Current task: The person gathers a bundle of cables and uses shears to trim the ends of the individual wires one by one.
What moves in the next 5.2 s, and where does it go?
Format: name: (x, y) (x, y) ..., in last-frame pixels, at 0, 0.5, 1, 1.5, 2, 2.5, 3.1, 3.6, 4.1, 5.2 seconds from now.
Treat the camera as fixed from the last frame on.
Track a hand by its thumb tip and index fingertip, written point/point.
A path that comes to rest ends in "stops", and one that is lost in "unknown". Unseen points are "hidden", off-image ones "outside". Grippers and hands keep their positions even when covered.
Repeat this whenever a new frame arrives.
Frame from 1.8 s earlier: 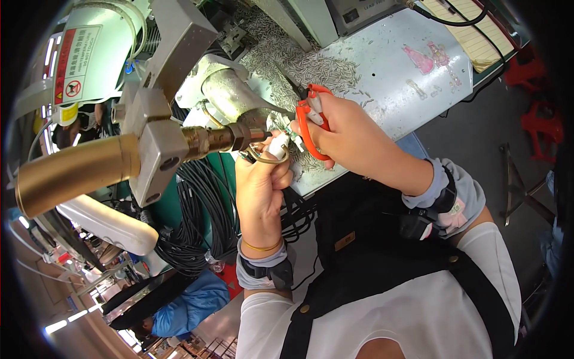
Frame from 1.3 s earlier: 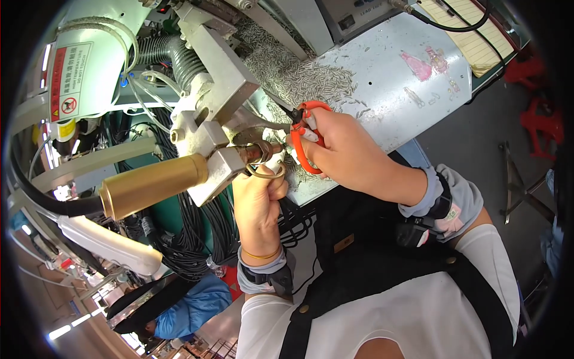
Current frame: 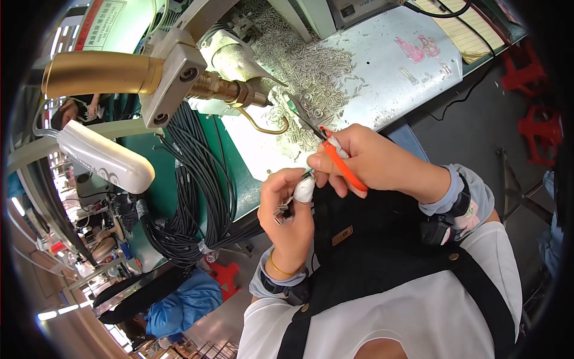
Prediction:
orange-handled shears: (329, 144) (340, 198) (341, 167) (333, 183) (344, 153) (299, 85) (298, 90) (349, 111) (341, 154) (336, 190)
bunch of black cables with connector ends: (291, 202) (280, 197) (289, 208) (274, 215) (262, 164) (271, 153) (271, 152) (274, 184) (288, 198) (281, 200)
left hand: (305, 183)/(293, 172) (301, 182)/(298, 177) (307, 187)/(295, 182) (296, 184)/(287, 180) (284, 147)/(281, 140) (270, 123)/(275, 117) (273, 124)/(277, 120) (301, 167)/(299, 148) (316, 190)/(316, 179) (306, 188)/(300, 174)
right hand: (312, 162)/(330, 183) (328, 170)/(317, 163) (325, 179)/(325, 172) (326, 203)/(349, 184) (327, 166)/(341, 170) (300, 106)/(308, 107) (303, 107)/(309, 109) (322, 125)/(330, 127) (320, 167)/(330, 163) (323, 185)/(326, 177)

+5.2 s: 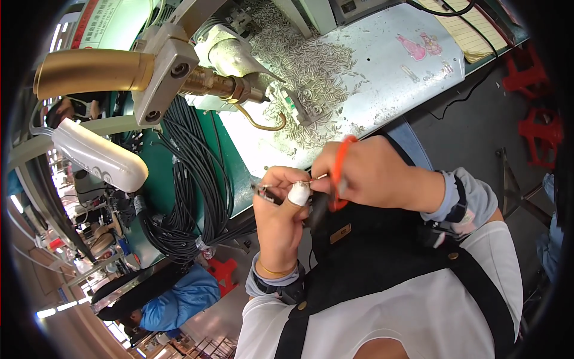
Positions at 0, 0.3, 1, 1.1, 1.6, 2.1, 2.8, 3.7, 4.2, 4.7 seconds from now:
orange-handled shears: (334, 188) (349, 209) (341, 158) (346, 155) (328, 183) (309, 85) (300, 89) (343, 174) (353, 200) (345, 196)
bunch of black cables with connector ends: (278, 197) (276, 197) (281, 213) (277, 213) (269, 213) (260, 140) (267, 148) (310, 196) (329, 190) (320, 203)
left hand: (303, 185)/(298, 172) (308, 188)/(306, 177) (309, 184)/(293, 175) (307, 187)/(293, 177) (292, 182)/(284, 178) (276, 119)/(276, 114) (275, 125)/(268, 127) (334, 186)/(340, 178) (357, 203)/(349, 176) (350, 215)/(333, 175)
right hand: (320, 184)/(323, 175) (327, 186)/(307, 180) (323, 175)/(327, 167) (321, 173)/(326, 170) (322, 195)/(344, 184) (306, 107)/(312, 112) (300, 104)/(310, 106) (352, 175)/(333, 163) (350, 208)/(347, 195) (346, 207)/(344, 198)

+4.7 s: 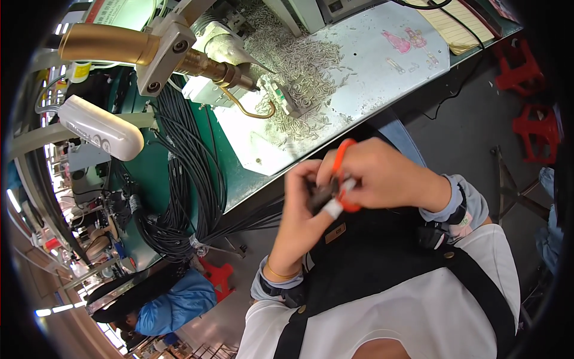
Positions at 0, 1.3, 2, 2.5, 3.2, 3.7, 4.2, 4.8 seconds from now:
orange-handled shears: (336, 184) (336, 178) (337, 162) (323, 175) (302, 76) (291, 84) (304, 89) (325, 139)
bunch of black cables with connector ends: (312, 193) (272, 182) (280, 196) (269, 200) (266, 137) (265, 140) (267, 144) (290, 178)
left hand: (343, 206)/(325, 166) (295, 175)/(289, 171) (297, 178)/(286, 170) (285, 175)/(277, 172) (269, 111)/(270, 104) (264, 116)/(268, 111) (267, 120)/(271, 115) (302, 167)/(290, 162)
right hand: (338, 196)/(335, 186) (315, 170)/(298, 160) (312, 170)/(310, 162) (317, 193)/(341, 176) (298, 93)/(304, 101) (290, 98)/(301, 101) (294, 105)/(304, 108) (316, 165)/(328, 164)

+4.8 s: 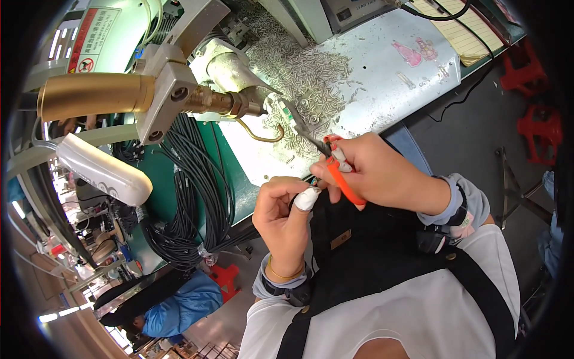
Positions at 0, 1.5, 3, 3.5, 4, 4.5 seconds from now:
orange-handled shears: (333, 159) (351, 212) (345, 146) (298, 98) (298, 101) (436, 110)
bunch of black cables with connector ends: (298, 199) (306, 206) (283, 173) (278, 167) (277, 168) (325, 220)
left hand: (310, 189)/(298, 183) (313, 197)/(312, 188) (280, 143)/(281, 133) (273, 134)/(274, 121) (274, 135)/(273, 123) (326, 217)/(326, 206)
right hand: (324, 186)/(336, 183) (335, 187)/(327, 179) (322, 162)/(339, 165) (299, 112)/(313, 114) (297, 117)/(313, 115) (412, 118)/(411, 136)

